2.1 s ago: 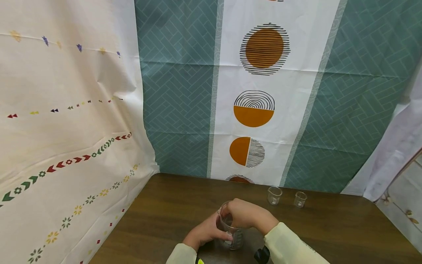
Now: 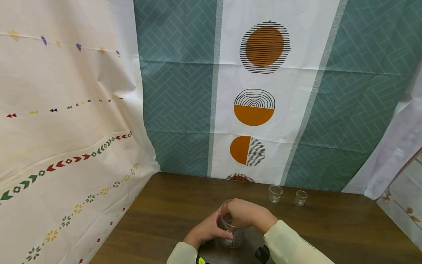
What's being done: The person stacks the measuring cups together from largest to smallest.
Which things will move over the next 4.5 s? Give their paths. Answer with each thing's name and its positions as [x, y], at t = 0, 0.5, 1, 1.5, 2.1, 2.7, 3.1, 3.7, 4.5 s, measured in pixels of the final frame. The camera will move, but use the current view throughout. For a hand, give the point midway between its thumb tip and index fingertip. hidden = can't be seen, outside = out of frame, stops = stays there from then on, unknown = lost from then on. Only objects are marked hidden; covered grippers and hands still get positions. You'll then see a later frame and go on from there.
right hand: [226, 225] [226, 226] [226, 225] [227, 225] [227, 221] [229, 219] [231, 215] [239, 206] [244, 199]

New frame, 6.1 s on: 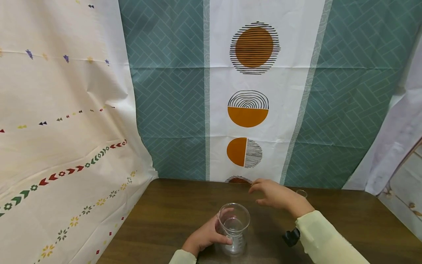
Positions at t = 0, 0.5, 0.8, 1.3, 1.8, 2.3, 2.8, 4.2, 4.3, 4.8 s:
right hand: [251, 199] [255, 197] [256, 195] [258, 194] [262, 192] [264, 192] [266, 192] [269, 192] stops

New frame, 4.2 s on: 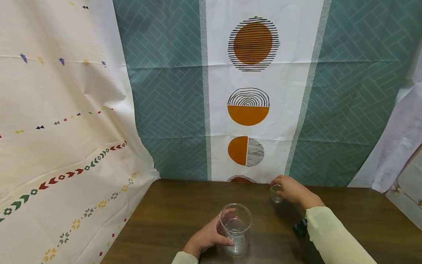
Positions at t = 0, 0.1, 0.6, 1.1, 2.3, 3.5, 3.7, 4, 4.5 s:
small clear glass beaker: [276, 194] [276, 194] [276, 193] [276, 194] [276, 194] [276, 191] [275, 190] [273, 188] [270, 188]
right hand: [272, 191] [272, 191] [272, 191] [272, 191] [272, 192] [270, 188] [269, 187] [267, 185] [263, 185]

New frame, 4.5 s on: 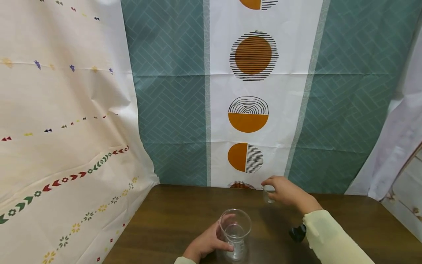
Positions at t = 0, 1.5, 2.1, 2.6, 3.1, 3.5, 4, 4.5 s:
small clear glass beaker: [269, 194] [266, 195] [264, 196] [263, 198] [261, 198] [261, 199] stops
right hand: [263, 191] [259, 193] [258, 194] [257, 195] [255, 196] stops

